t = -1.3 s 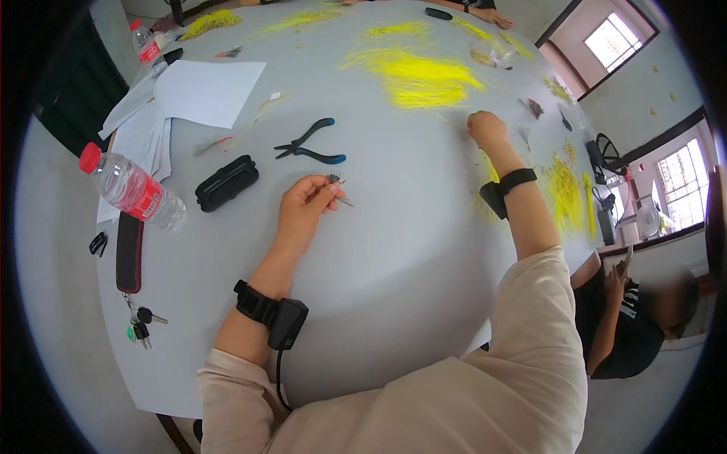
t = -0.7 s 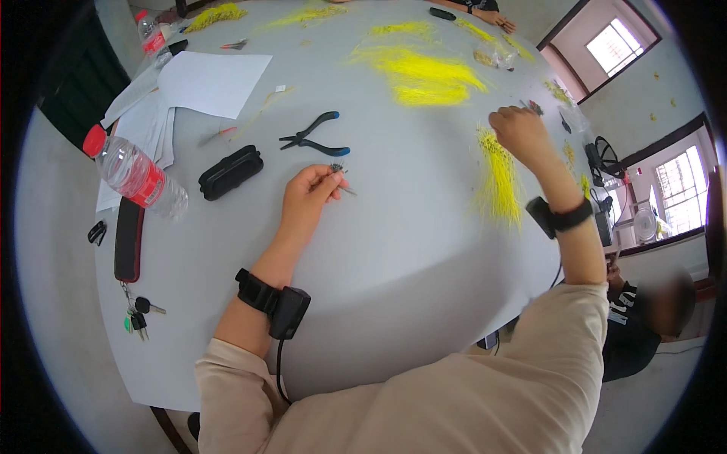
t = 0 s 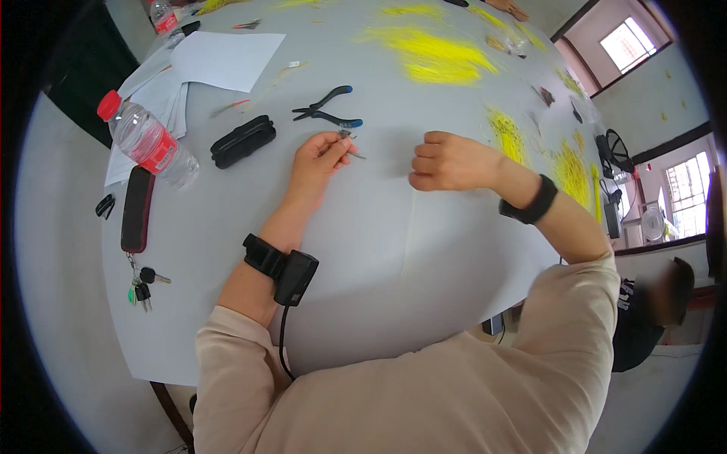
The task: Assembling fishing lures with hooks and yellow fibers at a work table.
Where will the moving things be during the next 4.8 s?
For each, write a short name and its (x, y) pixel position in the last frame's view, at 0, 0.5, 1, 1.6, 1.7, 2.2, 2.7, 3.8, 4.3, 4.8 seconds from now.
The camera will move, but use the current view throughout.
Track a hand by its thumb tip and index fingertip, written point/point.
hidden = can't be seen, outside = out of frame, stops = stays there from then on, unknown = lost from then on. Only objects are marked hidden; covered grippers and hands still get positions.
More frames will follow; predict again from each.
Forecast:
bunch of small metal hooks: (345, 135) (347, 134) (350, 138) (353, 140) (354, 140) (355, 141) (358, 143) stops
single yellow fiber strand: (410, 227) (406, 229) (405, 190) (394, 190) (395, 191) (394, 193) (379, 196) (361, 202) stops
left hand: (348, 140)/(349, 142) (350, 141)/(351, 142) (351, 143)/(352, 143) (354, 147)/(355, 146) (355, 147)/(355, 147) (356, 148)/(356, 148) (358, 149)/(358, 149) stops
right hand: (431, 178)/(424, 177) (407, 180)/(413, 177) (380, 151)/(380, 149) (374, 150)/(373, 150) (374, 150)/(374, 150) (373, 148)/(374, 148) (374, 147)/(371, 145) (374, 151)/(372, 145) (369, 156)/(368, 150) (370, 155)/(369, 152)

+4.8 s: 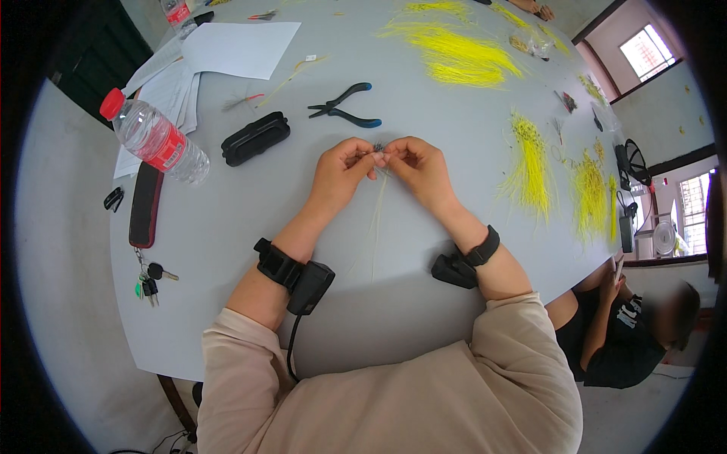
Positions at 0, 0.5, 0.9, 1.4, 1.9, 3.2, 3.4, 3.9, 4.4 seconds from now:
bunch of small metal hooks: (378, 149) (383, 151) (389, 156) (354, 134) (376, 151) (378, 147) (378, 146) (373, 145) (371, 145)
single yellow fiber strand: (378, 210) (415, 191) (443, 176) (475, 160) hidden hidden hidden hidden hidden
left hand: (378, 156)/(377, 156) (379, 158)/(380, 159) (386, 164)/(386, 165) (357, 139)/(357, 142) (375, 156)/(373, 159) (379, 156)/(378, 154) (379, 155)/(378, 153) (375, 151)/(375, 150) (374, 151)/(373, 151)
right hand: (388, 157)/(387, 153) (404, 170)/(406, 163) (415, 177)/(417, 168) (480, 161)/(480, 158) (538, 143)/(544, 140) (394, 153)/(390, 152) (393, 154)/(389, 154) (393, 153)/(389, 153) (517, 87)/(511, 85)

